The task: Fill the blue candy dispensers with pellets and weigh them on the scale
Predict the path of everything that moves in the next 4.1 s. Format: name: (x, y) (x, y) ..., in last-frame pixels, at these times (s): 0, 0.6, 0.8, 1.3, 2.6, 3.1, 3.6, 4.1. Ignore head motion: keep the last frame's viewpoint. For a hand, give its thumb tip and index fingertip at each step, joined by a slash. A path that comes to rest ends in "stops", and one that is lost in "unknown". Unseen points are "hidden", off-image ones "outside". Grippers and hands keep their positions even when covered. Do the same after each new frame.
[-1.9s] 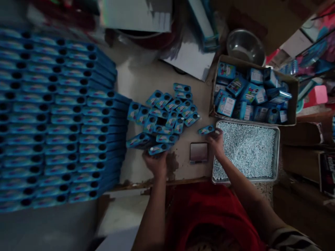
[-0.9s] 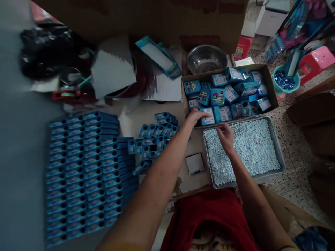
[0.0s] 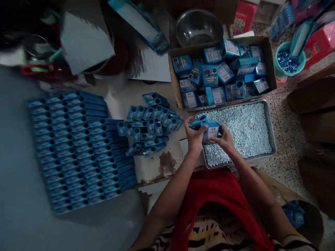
blue candy dispenser: (198, 123) (216, 131) (222, 139) (210, 141) (225, 130) (226, 130) (225, 133) (217, 125)
blue candy dispenser: (211, 131) (225, 143) (222, 147) (213, 149) (227, 137) (227, 137) (225, 139) (217, 132)
left hand: (207, 123)/(193, 118) (222, 136)/(216, 127) (224, 161)/(221, 136) (218, 153)/(208, 138) (229, 142)/(223, 128) (228, 140)/(226, 127) (227, 139)/(227, 128) (222, 137)/(217, 123)
right hand: (207, 137)/(214, 126) (226, 138)/(226, 137) (222, 142)/(222, 141) (223, 148)/(222, 148) (253, 129)/(250, 130) (253, 125)/(243, 126) (253, 126)/(238, 128) (256, 123)/(254, 121)

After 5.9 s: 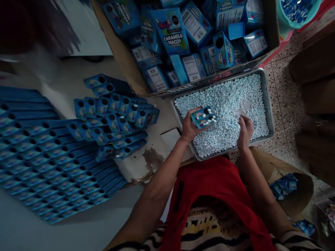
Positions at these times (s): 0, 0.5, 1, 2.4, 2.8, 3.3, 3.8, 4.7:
blue candy dispenser: (201, 114) (207, 108) (205, 119) (200, 117) (199, 119) (196, 117) (200, 112) (183, 115)
blue candy dispenser: (204, 122) (210, 113) (208, 127) (202, 126) (205, 127) (201, 123) stops
left hand: (211, 126)/(199, 109) (216, 121)/(205, 107) (206, 130)/(203, 115) (212, 129)/(198, 114) (206, 130)/(198, 116) (200, 123)/(196, 115) (197, 117)/(195, 106) (187, 120)/(183, 111)
right hand: (242, 119)/(240, 117) (231, 115)/(231, 109) (240, 110)/(234, 112) (223, 123)/(216, 123) (207, 130)/(208, 121) (219, 102)/(224, 93) (221, 108)/(222, 106) (230, 112)/(228, 112)

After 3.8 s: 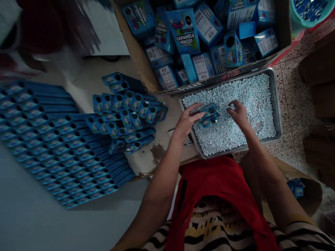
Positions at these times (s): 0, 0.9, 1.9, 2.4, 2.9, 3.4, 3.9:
blue candy dispenser: (207, 111) (191, 112) (152, 130) stops
blue candy dispenser: (209, 121) (209, 121) (209, 121) (200, 122) (180, 133) (144, 155) (144, 155)
blue candy dispenser: (198, 66) (198, 66) (198, 66) (198, 66) (198, 66) (198, 66) (181, 70)
blue candy dispenser: (233, 48) (233, 48) (233, 48) (233, 48) (233, 48) (233, 42) (229, 88)
left hand: (204, 115)/(202, 105) (195, 118)/(191, 109) (184, 133)/(173, 126) (202, 125)/(196, 118) (184, 136)/(178, 131) unknown
right hand: (227, 108)/(228, 106) (236, 111)/(235, 112) (232, 111)/(234, 117) (242, 115)/(239, 119) (234, 114)/(234, 116) (225, 51)/(241, 31) (235, 88)/(244, 74)

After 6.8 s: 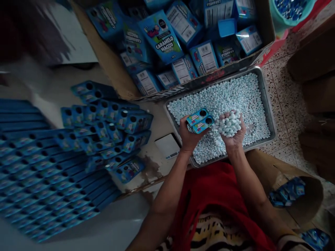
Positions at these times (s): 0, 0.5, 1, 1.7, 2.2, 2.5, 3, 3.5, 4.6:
blue candy dispenser: (198, 116) (203, 122) (203, 123) (201, 116) (210, 124) (205, 124) (205, 124) (199, 126) (192, 129)
blue candy dispenser: (203, 125) (207, 130) (206, 131) (201, 126) (213, 132) (208, 132) (207, 131) (202, 132) (197, 135)
left hand: (209, 129)/(190, 117) (213, 132)/(200, 118) (215, 133)/(201, 118) (203, 134)/(200, 111) (216, 135)/(207, 120) (214, 135)/(202, 121) (212, 134)/(203, 118) (202, 133)/(194, 119) (199, 138)/(194, 123)
right hand: (240, 111)/(231, 113) (238, 106)/(223, 111) (233, 109)/(212, 117) (232, 107)/(234, 98) (238, 105)/(233, 110) (236, 113)/(229, 117) (216, 116)/(206, 119) (227, 106)/(226, 101) (218, 107)/(217, 116)

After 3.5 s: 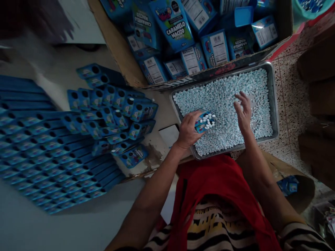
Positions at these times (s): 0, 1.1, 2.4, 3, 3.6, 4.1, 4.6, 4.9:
blue candy dispenser: (204, 119) (198, 120) (186, 110) (207, 108) (190, 124) (150, 157) (145, 136) (144, 138)
blue candy dispenser: (206, 125) (201, 128) (205, 120) (205, 120) (205, 120) (205, 120) (205, 120) (201, 120)
left hand: (206, 126)/(199, 112) (202, 131)/(198, 115) (190, 116)/(179, 108) (212, 114)/(203, 103) (193, 131)/(183, 119) (153, 157)/(140, 156) (149, 139)/(137, 137) (190, 136)/(179, 126)
right hand: (234, 101)/(233, 96) (225, 101)/(223, 111) (238, 102)/(238, 110) (269, 76)/(256, 94) (250, 100)/(252, 109) (233, 125)/(229, 118) (224, 126)/(219, 112) (205, 123)/(200, 115)

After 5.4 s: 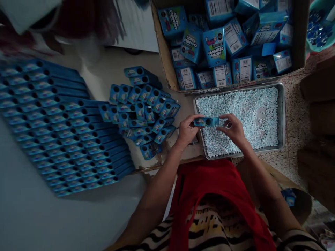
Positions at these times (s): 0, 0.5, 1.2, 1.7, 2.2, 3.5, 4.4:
blue candy dispenser: (206, 122) (209, 122) (203, 122) (178, 117) (183, 112) stops
blue candy dispenser: (191, 44) (191, 44) (191, 44) (191, 44) (190, 47) (219, 132) (212, 119)
blue candy dispenser: (215, 47) (215, 47) (215, 47) (215, 47) (214, 47) (231, 126) (232, 128)
left hand: (203, 125)/(204, 117) (207, 126)/(208, 118) (204, 128)/(203, 121) (182, 120)/(175, 115) (183, 71)/(177, 56) (220, 120)/(218, 123) (217, 125)/(216, 113)
right hand: (217, 127)/(219, 119) (227, 128)/(223, 124) (240, 129)/(240, 127) (233, 112)/(231, 109) (217, 56)/(215, 34) (230, 131)/(231, 121) (234, 129)/(236, 124)

